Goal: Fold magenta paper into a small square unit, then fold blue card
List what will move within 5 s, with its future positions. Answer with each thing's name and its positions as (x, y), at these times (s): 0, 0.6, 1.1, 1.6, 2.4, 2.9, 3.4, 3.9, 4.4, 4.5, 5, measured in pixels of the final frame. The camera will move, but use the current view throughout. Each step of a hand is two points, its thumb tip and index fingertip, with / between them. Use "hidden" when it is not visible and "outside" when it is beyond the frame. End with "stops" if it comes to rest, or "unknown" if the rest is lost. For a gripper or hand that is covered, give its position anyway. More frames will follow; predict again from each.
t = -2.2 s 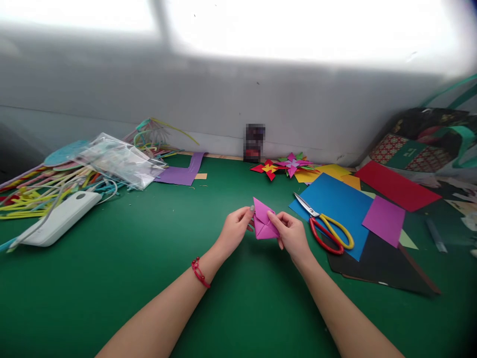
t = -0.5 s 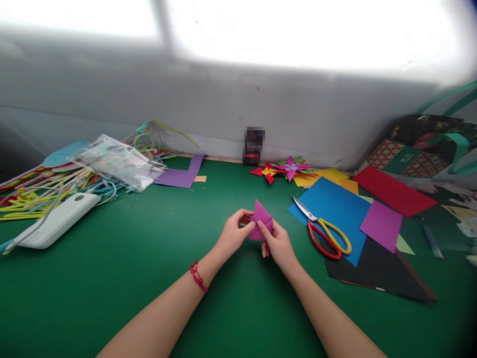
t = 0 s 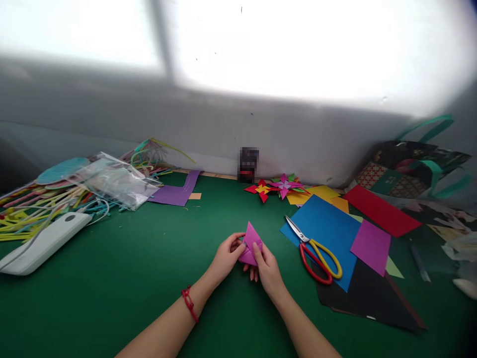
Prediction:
folded magenta paper: (250, 244) (256, 228) (252, 225) (254, 223) (253, 225) (253, 223) (254, 223) (255, 224) (252, 226) (251, 226) (246, 215)
left hand: (246, 244)/(247, 235) (251, 228)/(251, 224) (247, 223)/(247, 220) (251, 226)/(249, 219) (251, 224)/(245, 223) (250, 224)/(246, 222) (251, 225)/(249, 221) (253, 229)/(250, 222) (251, 222)/(246, 225) (251, 222)/(246, 225) (241, 214)/(240, 219)
right hand: (254, 246)/(248, 249) (255, 231)/(253, 235) (255, 224)/(252, 228) (256, 223)/(252, 227) (256, 223)/(253, 229) (257, 222)/(253, 229) (257, 222)/(254, 228) (258, 222)/(255, 229) (254, 225)/(252, 231) (254, 225)/(252, 231) (262, 221)/(262, 215)

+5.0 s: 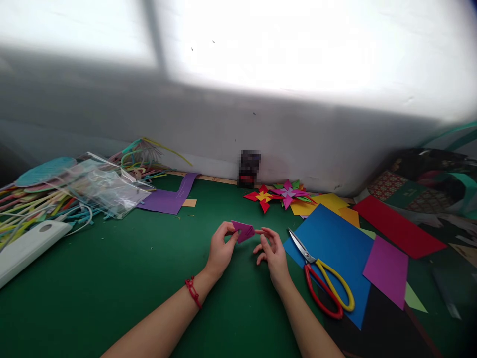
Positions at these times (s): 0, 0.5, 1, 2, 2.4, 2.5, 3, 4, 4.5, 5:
folded magenta paper: (244, 231) (255, 234) (256, 233) (252, 234) (252, 233) (252, 234) (255, 237) (252, 235) (251, 236) (249, 239)
left hand: (239, 230)/(237, 235) (251, 244)/(252, 246) (252, 245)/(254, 248) (247, 240)/(247, 247) (247, 239)/(247, 245) (248, 240)/(249, 244) (255, 247)/(257, 247) (249, 241)/(248, 246) (250, 241)/(249, 225) (248, 236)/(244, 242)
right hand: (263, 238)/(263, 230) (257, 245)/(260, 223) (258, 243)/(264, 222) (263, 237)/(253, 234) (256, 244)/(252, 233) (259, 240)/(254, 235) (262, 237)/(258, 243) (253, 246)/(253, 243) (256, 244)/(253, 242) (255, 243)/(255, 234)

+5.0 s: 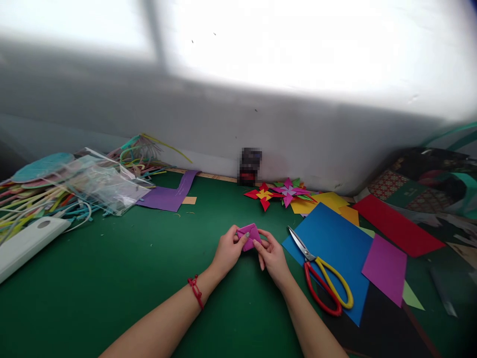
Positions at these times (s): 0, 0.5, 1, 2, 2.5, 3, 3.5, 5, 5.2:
left hand: (248, 233)/(244, 239) (250, 236)/(245, 241) (255, 245)/(248, 217) (251, 239)/(248, 230) (250, 239)/(246, 231) (251, 240)/(247, 233) (250, 239)/(246, 232) (249, 236)/(248, 240) (249, 235)/(248, 239)
right hand: (256, 241)/(255, 232) (254, 242)/(255, 240) (258, 237)/(259, 234) (262, 235)/(258, 241) stops

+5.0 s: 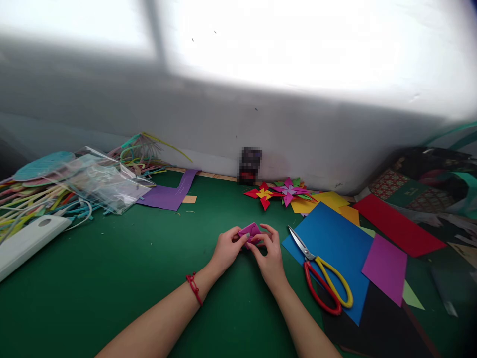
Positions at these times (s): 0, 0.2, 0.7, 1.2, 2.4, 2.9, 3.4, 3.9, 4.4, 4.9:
right hand: (253, 242)/(253, 240) (255, 241)/(255, 239) (252, 242)/(255, 241) (251, 244)/(254, 246) (254, 241)/(256, 246) (254, 240)/(258, 246) (255, 240)/(260, 247) stops

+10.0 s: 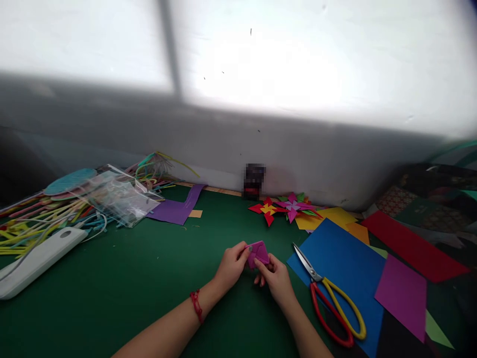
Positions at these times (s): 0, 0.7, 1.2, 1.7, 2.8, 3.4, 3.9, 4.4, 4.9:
left hand: (250, 247)/(247, 259) (250, 246)/(253, 254) (255, 256)/(257, 272) (254, 260)/(251, 272) (251, 251)/(254, 278) (259, 264)/(260, 259) (253, 254)/(252, 260) stops
right hand: (255, 259)/(258, 265) (262, 250)/(256, 259) (261, 252)/(257, 262) (257, 252)/(256, 262) (256, 258)/(256, 264) (261, 249)/(260, 258) (256, 250)/(252, 267) (257, 251)/(251, 270) (255, 253)/(250, 270)

